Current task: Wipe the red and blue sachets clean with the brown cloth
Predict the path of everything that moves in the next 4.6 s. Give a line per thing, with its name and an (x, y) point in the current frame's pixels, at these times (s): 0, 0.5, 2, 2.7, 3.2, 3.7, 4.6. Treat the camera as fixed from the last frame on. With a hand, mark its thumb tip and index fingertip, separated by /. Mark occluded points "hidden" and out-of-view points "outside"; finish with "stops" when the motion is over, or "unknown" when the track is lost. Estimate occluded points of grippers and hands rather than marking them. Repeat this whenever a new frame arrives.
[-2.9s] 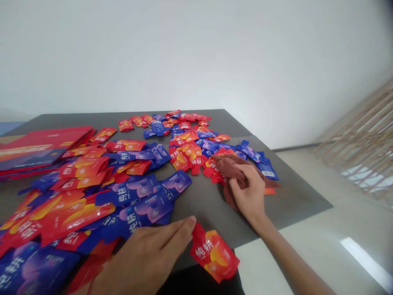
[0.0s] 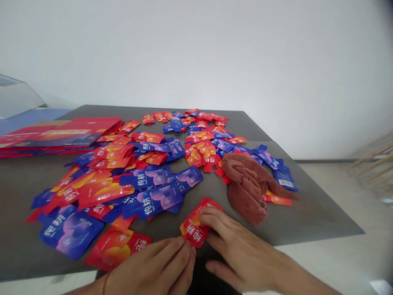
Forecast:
brown cloth: (251, 184) (241, 173) (220, 194) (224, 187) (250, 173) (258, 176) (254, 178)
red sachet: (200, 222) (204, 217) (199, 225) (203, 222) (205, 220) (207, 204) (171, 144)
left hand: (188, 270)/(198, 260) (191, 281)/(207, 266) (194, 281)/(207, 266) (195, 277)/(206, 266) (194, 274)/(206, 266) (203, 235)/(208, 232) (170, 159)/(169, 156)
right hand: (211, 265)/(196, 238) (236, 182)/(234, 173) (206, 224)/(202, 216) (213, 206)/(207, 206) (249, 160)/(243, 156) (250, 161)/(240, 159) (247, 163)/(235, 161)

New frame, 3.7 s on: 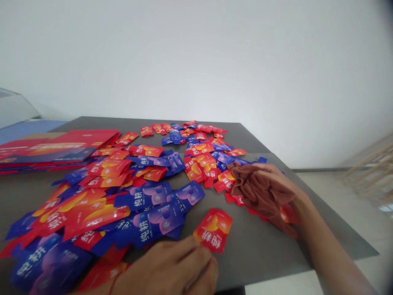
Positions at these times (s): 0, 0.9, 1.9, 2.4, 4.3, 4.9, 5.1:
brown cloth: (261, 192) (258, 194) (252, 196) (253, 194) (265, 199) (226, 240) (225, 235)
red sachet: (214, 230) (171, 159) (175, 162) stops
red sachet: (200, 136) (200, 136) (202, 160) (205, 186) (214, 243) (204, 255) (207, 251)
left hand: (210, 269)/(215, 263) (169, 174)/(168, 171) (210, 137)/(211, 130) (214, 216)/(207, 209) outside outside outside
right hand: (252, 176)/(241, 173) (250, 178)/(237, 175) (247, 180)/(238, 179) (248, 179)/(236, 176) (274, 193)/(267, 186) (219, 257)/(209, 247) (205, 262)/(198, 259)

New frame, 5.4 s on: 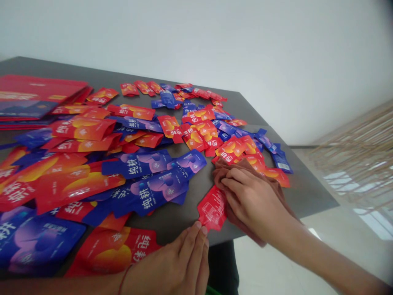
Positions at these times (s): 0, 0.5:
brown cloth: (246, 184) (233, 199)
right hand: (225, 190)/(220, 191) (213, 227)/(205, 230)

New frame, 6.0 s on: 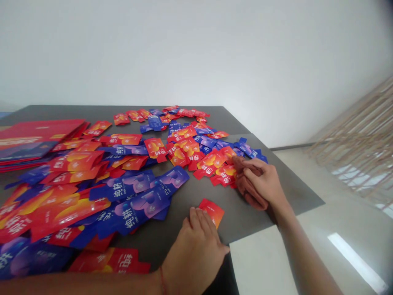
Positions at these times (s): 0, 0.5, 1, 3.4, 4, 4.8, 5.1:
red sachet: (211, 215) (192, 217) (183, 186) (147, 147) stops
red sachet: (122, 120) (122, 120) (122, 120) (153, 116) (193, 213) (195, 216) (196, 217)
left hand: (218, 242)/(207, 216) (226, 217)/(215, 222) (197, 208)/(192, 204) (147, 118)/(143, 108) (210, 189)/(211, 183) outside/(222, 278) outside/(219, 268)

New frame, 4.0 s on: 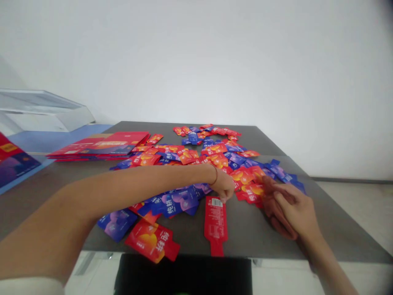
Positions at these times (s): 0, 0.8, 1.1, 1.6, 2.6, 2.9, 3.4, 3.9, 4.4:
brown cloth: (276, 210) (276, 208) (274, 205) (293, 194) (229, 212) (233, 201) (224, 226) (236, 205) (259, 203)
red sachet: (216, 221) (218, 223) (219, 224) (219, 221) (221, 229) (224, 225) (225, 209) (222, 223) (223, 218)
left hand: (235, 202)/(236, 197) outside/(238, 288) outside/(236, 277) (215, 270)/(227, 265) (218, 281)/(230, 269) (218, 283)/(229, 270) (219, 280)/(228, 270) (220, 277)/(228, 265) (217, 261)/(221, 255)
right hand: (275, 192)/(270, 190) (268, 196)/(289, 176) (264, 207)/(286, 189) (299, 199)/(294, 178) (229, 225)/(225, 225) (236, 212)/(229, 208) (220, 250)/(217, 243) (237, 207)/(233, 207) (261, 196)/(255, 185)

